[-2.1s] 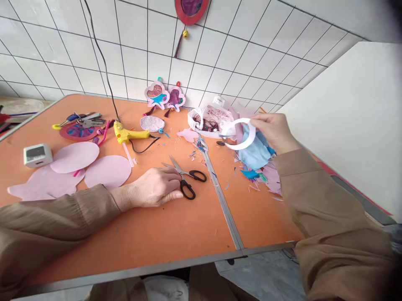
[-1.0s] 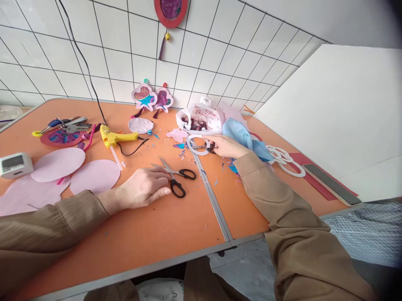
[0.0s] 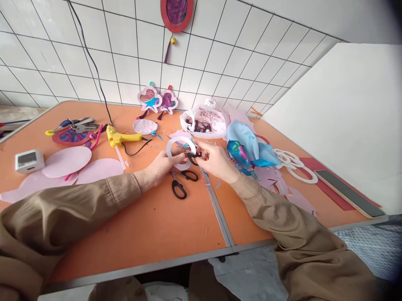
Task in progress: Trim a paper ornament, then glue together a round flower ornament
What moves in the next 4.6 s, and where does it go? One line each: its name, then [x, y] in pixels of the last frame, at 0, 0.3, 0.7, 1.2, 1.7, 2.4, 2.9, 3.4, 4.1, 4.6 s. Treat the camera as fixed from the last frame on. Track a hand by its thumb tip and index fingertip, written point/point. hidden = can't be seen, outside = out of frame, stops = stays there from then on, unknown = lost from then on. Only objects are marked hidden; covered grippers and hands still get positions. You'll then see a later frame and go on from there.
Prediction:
white paper ring: [181, 153] [180, 151] [175, 150] [182, 148] [182, 148] [186, 158] [186, 162] [174, 151] [156, 176] [159, 184]
black-handled scissors: [190, 153] [189, 152] [184, 154] [189, 150] [193, 141] [218, 137] [211, 148] stops
left hand: [191, 154]/[191, 154] [192, 157]/[192, 155] [189, 157]/[186, 156] [189, 147]/[190, 158] [188, 150]/[183, 158] [189, 143]/[187, 159] [190, 147]/[190, 162] [179, 134]/[178, 142] [158, 109]/[159, 125] [138, 116]/[133, 114]
right hand: [195, 158]/[189, 142] [194, 157]/[191, 138] [192, 155]/[188, 144] [196, 148]/[196, 152] [199, 142]/[203, 149] [230, 134]/[228, 137] [206, 139]/[199, 147] [186, 138]/[191, 142] [162, 159]/[165, 163] [160, 163]/[161, 168]

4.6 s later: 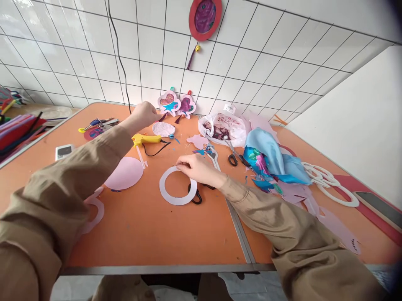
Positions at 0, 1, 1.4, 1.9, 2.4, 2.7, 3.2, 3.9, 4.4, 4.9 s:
round pink flower ornament: [164, 129] [180, 134] [177, 143] [176, 151] [176, 152] [175, 152] [176, 157] [175, 158] [177, 163] [164, 132]
left hand: [160, 118]/[156, 116] [179, 126]/[172, 127] [172, 131]/[165, 136] [176, 137]/[166, 145] [176, 141]/[167, 145] [175, 141]/[168, 146] [174, 135]/[173, 144] [170, 133]/[171, 142] [178, 138]/[177, 151] [162, 127]/[161, 130]
right hand: [178, 165]/[179, 170] [185, 155]/[186, 157] [183, 150]/[181, 149] [183, 152]/[191, 161] [183, 152]/[189, 159] [189, 149]/[191, 141] [191, 147]/[189, 151] [192, 150]/[184, 154] [182, 155]/[187, 158] [178, 172]/[181, 173]

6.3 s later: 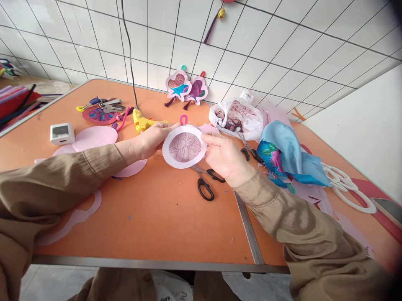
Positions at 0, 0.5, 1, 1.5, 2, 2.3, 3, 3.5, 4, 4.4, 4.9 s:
white paper ring: [185, 146] [185, 145] [185, 145] [185, 148] [186, 147] [185, 148] [187, 153] [188, 150] [189, 150] [192, 146] [191, 140]
round pink flower ornament: [185, 146] [185, 145] [185, 145] [185, 148] [186, 147] [186, 148] [186, 153] [188, 150] [189, 150] [192, 146] [191, 140]
left hand: [182, 124]/[177, 136] [178, 115]/[177, 132] [186, 132]/[185, 139] [187, 134]/[185, 144] [184, 128]/[183, 139] [183, 127]/[183, 137] [189, 135]/[183, 146] [186, 130]/[184, 141] [188, 134]/[184, 144] [192, 139]/[186, 147] [189, 131]/[188, 141]
right hand: [199, 136]/[206, 138] [198, 137]/[206, 138] [198, 136]/[204, 138] [196, 133]/[199, 138] [199, 134]/[200, 136] [199, 134]/[201, 137] [194, 136]/[197, 144] [198, 136]/[199, 141] [199, 135]/[199, 141] [203, 130]/[205, 138] [202, 129]/[214, 145]

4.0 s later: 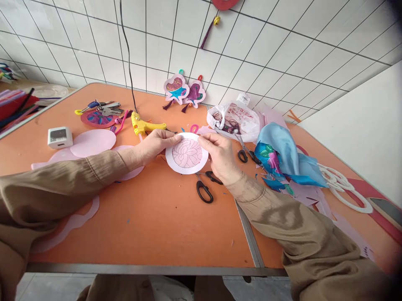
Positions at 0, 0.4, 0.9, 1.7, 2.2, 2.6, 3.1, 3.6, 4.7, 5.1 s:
white paper ring: [187, 153] [191, 149] [189, 143] [189, 144] [188, 144] [189, 144] [189, 145] [188, 146] [187, 144] [187, 142]
round pink flower ornament: [187, 153] [191, 149] [189, 143] [189, 144] [188, 144] [189, 144] [189, 145] [188, 146] [187, 144] [187, 142]
left hand: [186, 137]/[183, 147] [190, 141]/[185, 150] [187, 134]/[186, 144] [183, 130]/[184, 141] [182, 130]/[184, 141] [181, 131]/[184, 141] [169, 112]/[188, 140] [187, 137]/[185, 143] [181, 126]/[170, 141] [180, 129]/[165, 139]
right hand: [197, 138]/[197, 144] [201, 133]/[203, 140] [200, 132]/[212, 147] [199, 134]/[210, 147] [199, 133]/[210, 148] [198, 134]/[209, 148] [199, 134]/[212, 149] [198, 136]/[211, 150] [200, 134]/[208, 149] [198, 133]/[207, 148]

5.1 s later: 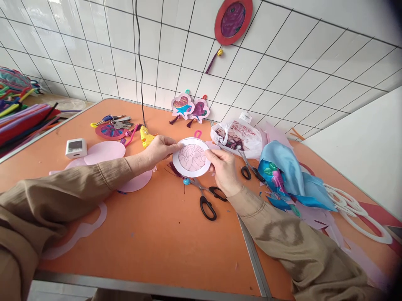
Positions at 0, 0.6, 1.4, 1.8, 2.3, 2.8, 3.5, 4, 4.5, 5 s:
white paper ring: [192, 157] [192, 159] [190, 160] [189, 159] [193, 160] [192, 158] [199, 144] [196, 148] [193, 160] [193, 167]
round pink flower ornament: [192, 157] [192, 159] [190, 160] [189, 159] [193, 160] [192, 158] [199, 144] [196, 148] [193, 160] [193, 167]
left hand: [186, 145]/[171, 153] [188, 148]/[171, 154] [178, 149]/[177, 156] [179, 148]/[176, 155] [189, 144]/[174, 158] [187, 157]/[180, 159] [189, 143]/[181, 148] [185, 143]/[182, 146] [187, 153]/[184, 155] [195, 158]/[187, 162]
right hand: [203, 150]/[212, 164] [204, 150]/[209, 165] [203, 151]/[210, 166] [202, 151]/[208, 167] [206, 152]/[209, 167] [205, 152]/[209, 167] [212, 137]/[221, 159] [210, 140]/[220, 162] [210, 143]/[220, 161] [204, 150]/[214, 164]

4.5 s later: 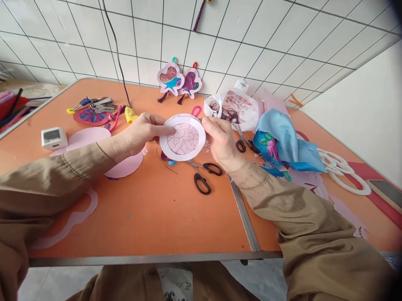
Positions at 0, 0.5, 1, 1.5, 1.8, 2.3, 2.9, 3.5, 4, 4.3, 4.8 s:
white paper ring: [183, 138] [184, 146] [183, 147] [181, 144] [181, 145] [180, 144] [177, 139] [180, 133] stops
round pink flower ornament: [183, 138] [184, 146] [183, 147] [181, 144] [181, 145] [180, 144] [177, 139] [180, 133] stops
left hand: [176, 132]/[173, 134] [184, 136]/[176, 141] [183, 134]/[174, 142] [179, 131]/[173, 138] [180, 131]/[174, 137] [179, 130]/[172, 137] [175, 125]/[169, 135] [181, 135]/[175, 137] [179, 134]/[172, 140] [180, 130]/[172, 139] [179, 130]/[171, 139]
right hand: [199, 117]/[212, 136] [193, 125]/[206, 140] [191, 122]/[210, 140] [189, 126]/[206, 142] [192, 121]/[212, 137] [189, 128]/[207, 139] [191, 130]/[206, 141] [195, 126]/[209, 139] stops

